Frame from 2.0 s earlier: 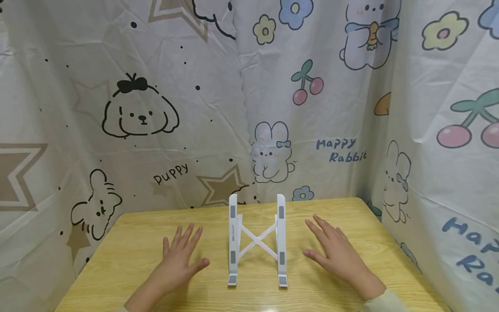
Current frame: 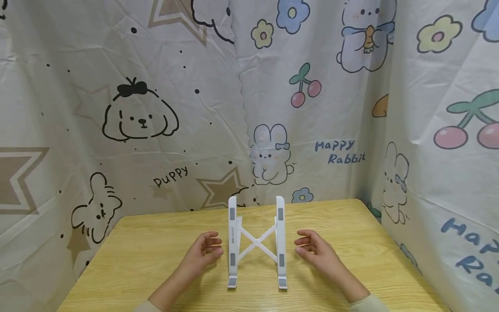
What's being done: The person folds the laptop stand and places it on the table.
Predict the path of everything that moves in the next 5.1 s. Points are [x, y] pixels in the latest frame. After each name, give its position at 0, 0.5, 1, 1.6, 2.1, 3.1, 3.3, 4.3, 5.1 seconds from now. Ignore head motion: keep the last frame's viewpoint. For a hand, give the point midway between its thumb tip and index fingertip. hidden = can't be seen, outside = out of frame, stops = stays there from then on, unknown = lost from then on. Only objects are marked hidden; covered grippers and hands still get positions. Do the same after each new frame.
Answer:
left hand: [221, 238] [224, 241] [228, 244] [231, 243] [231, 243] [232, 241] [232, 241] [236, 239] [244, 240]
right hand: [294, 237] [290, 240] [287, 242] [284, 245] [282, 245] [281, 246] [278, 246] [273, 247] [269, 246]

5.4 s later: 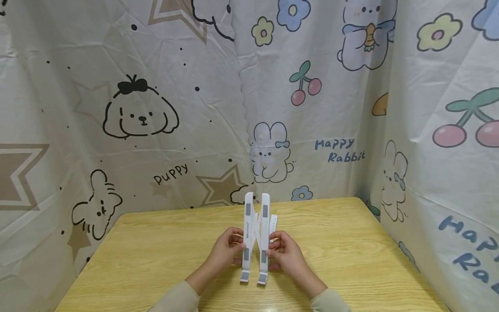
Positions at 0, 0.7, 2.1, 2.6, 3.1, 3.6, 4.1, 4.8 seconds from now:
left hand: [244, 237] [247, 237] [249, 248] [249, 262] [247, 263] [248, 260] [249, 257] [254, 263]
right hand: [266, 242] [262, 241] [271, 221] [267, 195] [260, 197] [264, 198] [274, 199] [271, 198]

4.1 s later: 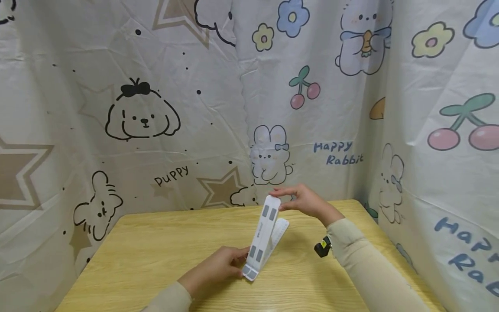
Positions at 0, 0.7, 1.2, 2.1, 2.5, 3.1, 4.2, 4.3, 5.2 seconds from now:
left hand: [249, 258] [253, 264] [249, 257] [241, 247] [239, 244] [235, 240] [265, 205] [267, 204] [273, 203]
right hand: [273, 201] [271, 200] [277, 203] [275, 202] [276, 202] [273, 203] [292, 227] [293, 230] [299, 238]

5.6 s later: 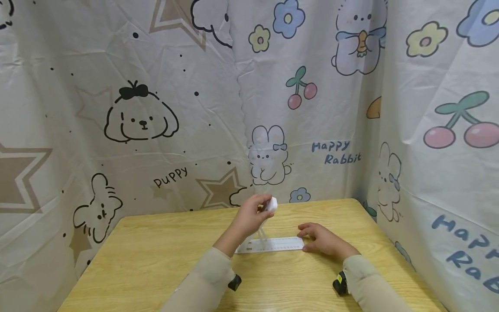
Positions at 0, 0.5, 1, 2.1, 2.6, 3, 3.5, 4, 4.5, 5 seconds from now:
white folding laptop stand: [261, 232] [260, 230] [260, 232] [260, 235] [258, 237] [258, 238] [254, 240] [251, 243] [248, 244] [246, 245]
left hand: [272, 203] [272, 202] [270, 205] [269, 206] [265, 209] [264, 209] [259, 211] [254, 212] [247, 216] [245, 216]
right hand: [298, 240] [298, 248] [297, 252] [291, 258] [288, 261] [286, 260] [275, 264] [268, 267] [261, 266] [255, 265]

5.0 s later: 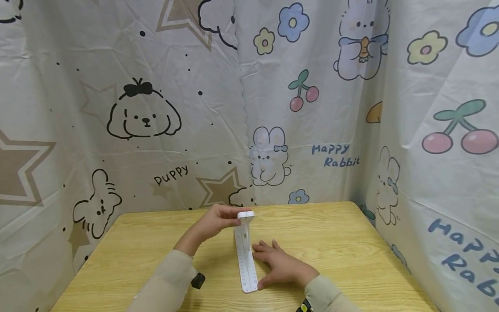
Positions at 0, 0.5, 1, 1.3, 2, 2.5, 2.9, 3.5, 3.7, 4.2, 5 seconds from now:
left hand: [245, 215] [242, 214] [241, 217] [236, 218] [235, 240] [237, 243] [238, 243] [237, 240] [237, 238] [237, 233] [235, 229]
right hand: [253, 265] [249, 264] [250, 259] [253, 249] [248, 243] [246, 245] [246, 246] [248, 242] [247, 241] [246, 236] [244, 231]

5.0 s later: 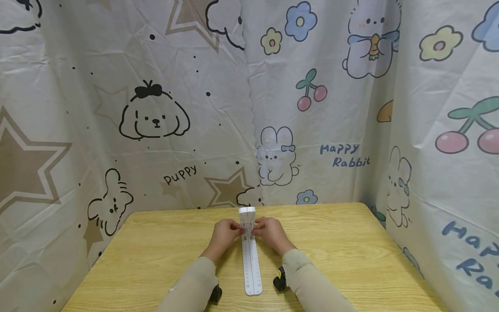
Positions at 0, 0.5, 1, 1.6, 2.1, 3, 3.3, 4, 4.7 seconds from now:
white folding laptop stand: [249, 244] [249, 244] [249, 244] [249, 248] [250, 250] [250, 255] stops

